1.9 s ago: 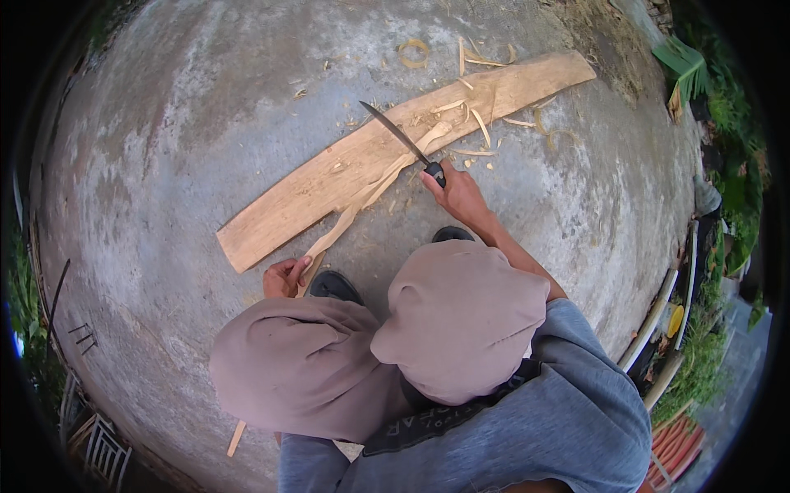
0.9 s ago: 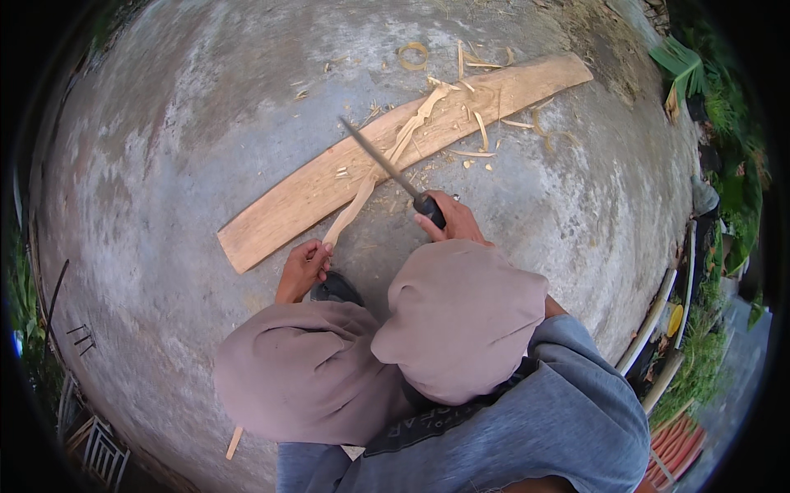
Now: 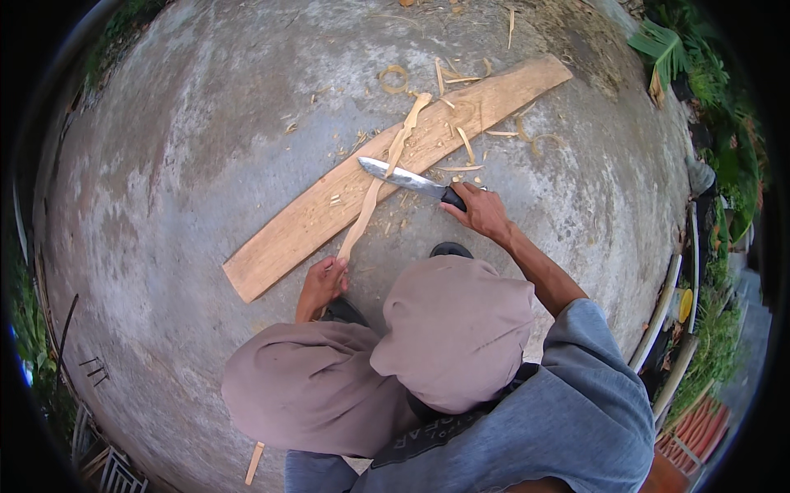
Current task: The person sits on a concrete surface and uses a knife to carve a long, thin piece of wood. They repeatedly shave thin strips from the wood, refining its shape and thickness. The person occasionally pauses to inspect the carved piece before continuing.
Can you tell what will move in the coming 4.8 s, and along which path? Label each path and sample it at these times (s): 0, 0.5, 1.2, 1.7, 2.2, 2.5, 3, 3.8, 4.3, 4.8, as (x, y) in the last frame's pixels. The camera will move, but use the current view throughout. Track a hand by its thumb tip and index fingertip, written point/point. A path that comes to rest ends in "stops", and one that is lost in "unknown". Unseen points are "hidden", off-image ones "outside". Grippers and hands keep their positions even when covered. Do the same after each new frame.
large knife with black handle: (417, 184) (425, 178) (439, 170) (437, 176) (392, 176) stops
wavy carved wooden stick: (374, 192) (371, 194) (360, 201) (347, 234) stops
left hand: (346, 258)/(348, 271) (343, 259)/(344, 273) (327, 269)/(328, 286) (304, 303)/(303, 319) (305, 301)/(304, 316) (302, 298)/(302, 315) (302, 297)/(300, 315) (305, 299)/(302, 320) stops
right hand: (446, 199)/(460, 190) (452, 196)/(465, 184) (461, 204)/(468, 193) (438, 202)/(439, 214) (406, 206)/(421, 207) (402, 203)/(416, 201) stops

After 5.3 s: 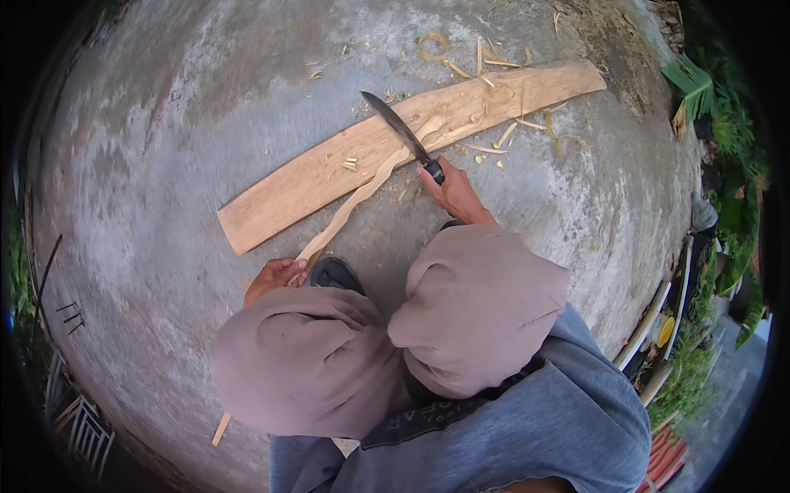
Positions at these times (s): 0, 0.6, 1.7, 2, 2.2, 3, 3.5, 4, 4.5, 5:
large knife with black handle: (413, 145) (419, 148) (418, 151) (419, 150) (425, 148) (419, 151) (431, 143) (431, 148) (404, 198) (453, 156)
wavy carved wooden stick: (353, 200) (352, 200) (351, 200) (351, 201) (352, 200) (350, 201) (353, 199) (356, 199) (380, 192) (385, 188)
left hand: (305, 264)/(299, 268) (304, 257)/(300, 271) (302, 256)/(297, 272) (302, 256)/(298, 274) (302, 256)/(297, 275) (303, 259)/(295, 273) (301, 258)/(294, 273) (312, 250)/(308, 269) (360, 217)/(352, 240) (359, 218)/(349, 238)
right hand: (421, 172)/(437, 175) (423, 170)/(431, 186) (421, 167)/(430, 184) (422, 168)/(430, 185) (425, 167)/(430, 186) (424, 168)/(428, 187) (427, 165)/(432, 183) (437, 163)/(440, 184) (433, 218)/(449, 208) (462, 194)/(476, 189)

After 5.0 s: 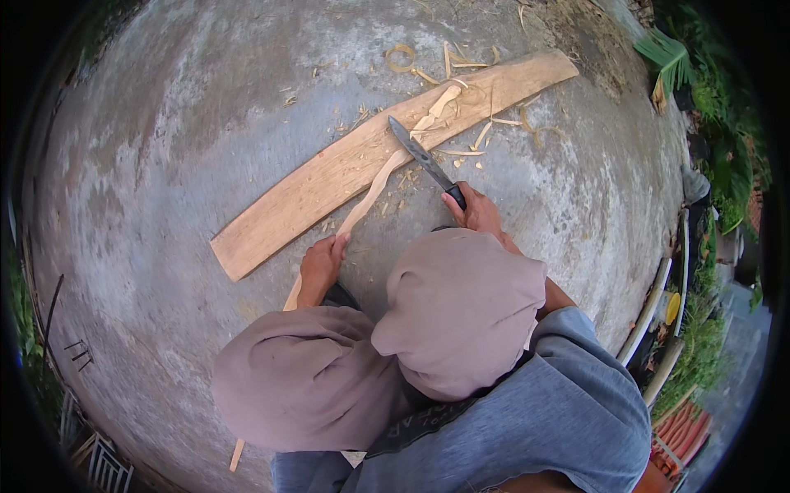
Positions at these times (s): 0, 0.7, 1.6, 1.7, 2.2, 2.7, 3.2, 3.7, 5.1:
large knife with black handle: (430, 164) (443, 149) (431, 164) (417, 185) (421, 179) (422, 175) (424, 173) (429, 170) (421, 149)
left hand: (345, 236)/(338, 257) (345, 236)/(338, 257) (347, 240)/(342, 259) (348, 240)/(341, 261) (347, 239)/(339, 260) (346, 240)/(340, 261) (347, 241)/(341, 262) (350, 244)/(347, 270) (351, 239)/(347, 264)
right hand: (443, 200)/(457, 193) (452, 187)/(466, 186) (447, 200)/(459, 191) (446, 204)/(457, 193) (449, 195)/(461, 187) (449, 196)/(462, 187) (454, 196)/(466, 185) (449, 202)/(460, 194) (431, 185)/(445, 186)

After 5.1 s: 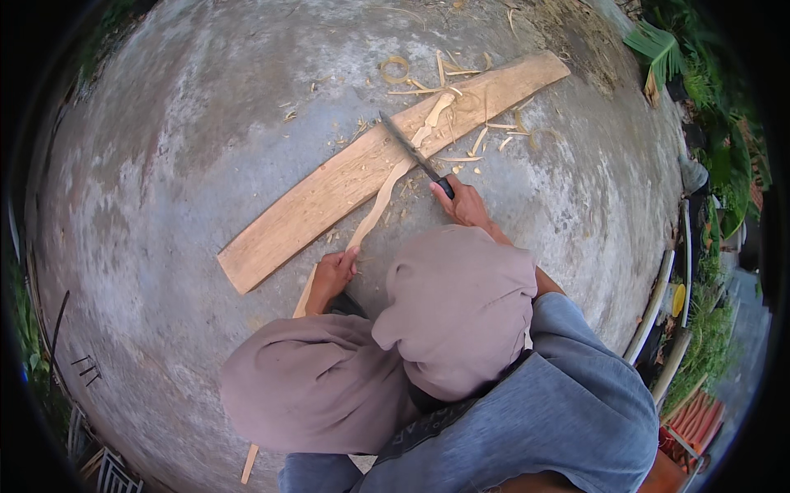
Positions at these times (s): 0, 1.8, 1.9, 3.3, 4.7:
right hand: (430, 193)/(444, 193) (435, 195)/(449, 188) (436, 193)/(451, 187) (437, 189)/(451, 184) (435, 185)/(449, 176)

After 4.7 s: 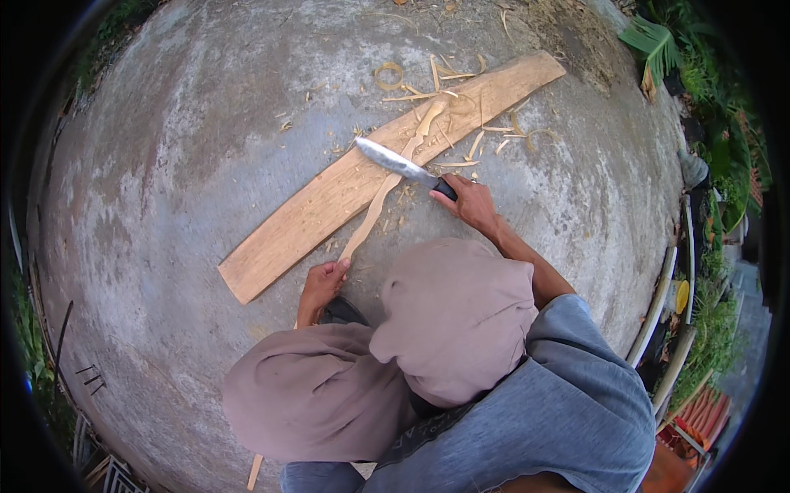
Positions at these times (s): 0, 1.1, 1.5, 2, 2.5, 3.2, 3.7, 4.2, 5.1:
large knife with black handle: (411, 170) (416, 161) (426, 150) (429, 166) (400, 174) (394, 175) (398, 168) (395, 173) (399, 177)
wavy carved wooden stick: (368, 222) (369, 225) (369, 225) (344, 230) (345, 237) (342, 240) stops
left hand: (348, 258)/(345, 278) (350, 260)/(346, 281) (351, 261)/(346, 281) (308, 293)/(304, 311) (336, 257)/(330, 273) (338, 255)/(330, 274) (337, 255)/(328, 266) (336, 255)/(327, 267) (338, 256)/(331, 277)
right hand: (435, 190)/(450, 181) (437, 188)/(451, 177) (443, 181)/(457, 172) (433, 192)/(440, 192) (407, 196)/(415, 205) stops

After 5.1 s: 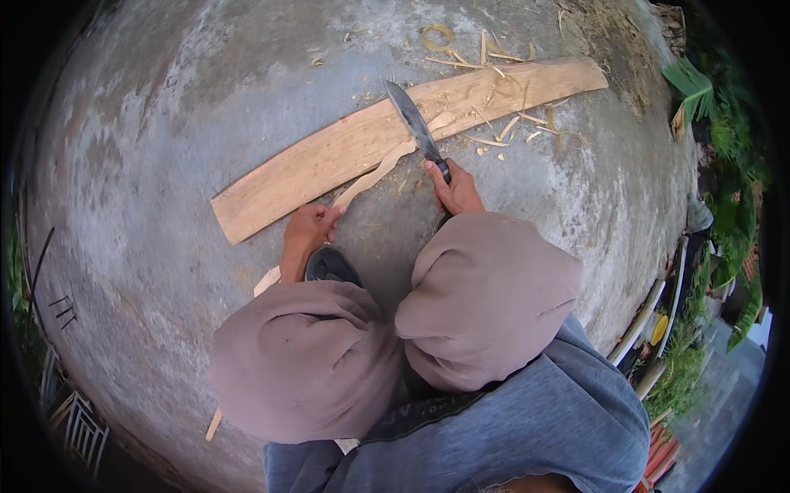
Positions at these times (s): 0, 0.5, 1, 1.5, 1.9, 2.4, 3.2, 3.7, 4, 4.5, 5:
large knife with black handle: (425, 141) (436, 138) (436, 139) (436, 140) (422, 104) (427, 140) (429, 147) (423, 148) (421, 142) (410, 156) (417, 155)
wavy carved wooden stick: (348, 195) (347, 195) (346, 195) (342, 195) (289, 155) (353, 71) (354, 76) (326, 66) (317, 68) (318, 74) (358, 63)
left hand: (343, 209)/(330, 230) (342, 209)/(331, 230) (341, 209)/(329, 226) (337, 210)/(327, 223) (289, 156)/(263, 162) (383, 154)/(378, 152) (376, 155)/(373, 152) (384, 169)/(383, 171) (365, 161)/(366, 162) (354, 162)/(351, 167) (384, 162)/(395, 168)
right hand: (430, 161)/(437, 176) (433, 165)/(436, 182) (436, 161)/(435, 180) (438, 163)/(437, 178) (432, 142)/(448, 138) (400, 154)/(404, 159) (399, 164)/(405, 168) (394, 171)/(404, 172) (389, 169)/(401, 170) (380, 175)/(388, 180) (396, 164)/(394, 172)

